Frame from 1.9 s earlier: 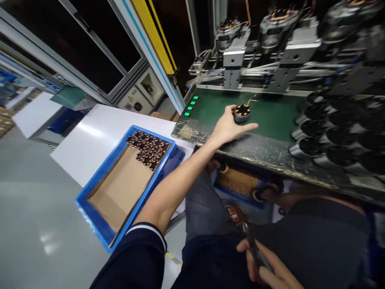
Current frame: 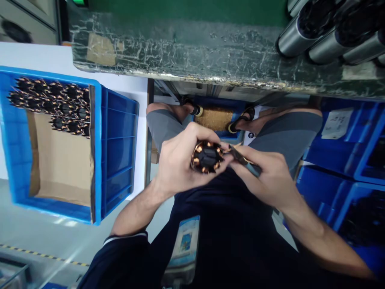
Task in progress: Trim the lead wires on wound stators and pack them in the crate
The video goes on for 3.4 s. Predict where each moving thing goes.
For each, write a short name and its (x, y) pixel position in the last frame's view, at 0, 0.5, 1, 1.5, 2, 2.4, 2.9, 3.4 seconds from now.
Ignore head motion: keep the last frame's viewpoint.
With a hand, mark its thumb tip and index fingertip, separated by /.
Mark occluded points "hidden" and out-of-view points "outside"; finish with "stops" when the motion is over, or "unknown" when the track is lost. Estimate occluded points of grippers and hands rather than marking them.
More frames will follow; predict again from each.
copper-wound stator: (207, 157) (218, 147) (226, 161) (231, 165) (235, 161) (236, 162) (249, 164) (234, 158)
wire cutters with teal handles: (243, 161) (237, 142) (266, 159) (261, 179) (258, 170) (258, 171) (266, 163) (261, 153)
left hand: (232, 164)/(218, 140) (232, 166)/(230, 137) (257, 198)/(248, 170) (259, 193)/(244, 170) (259, 182)/(237, 160) (258, 182)/(240, 166) (260, 179)/(252, 173) (263, 155)/(252, 163)
right hand: (230, 163)/(220, 150) (227, 143)/(224, 145) (233, 177)/(234, 154) (273, 183)/(242, 162) (269, 171)/(240, 152) (269, 169)/(240, 150) (270, 164)/(243, 139) (247, 168)/(236, 140)

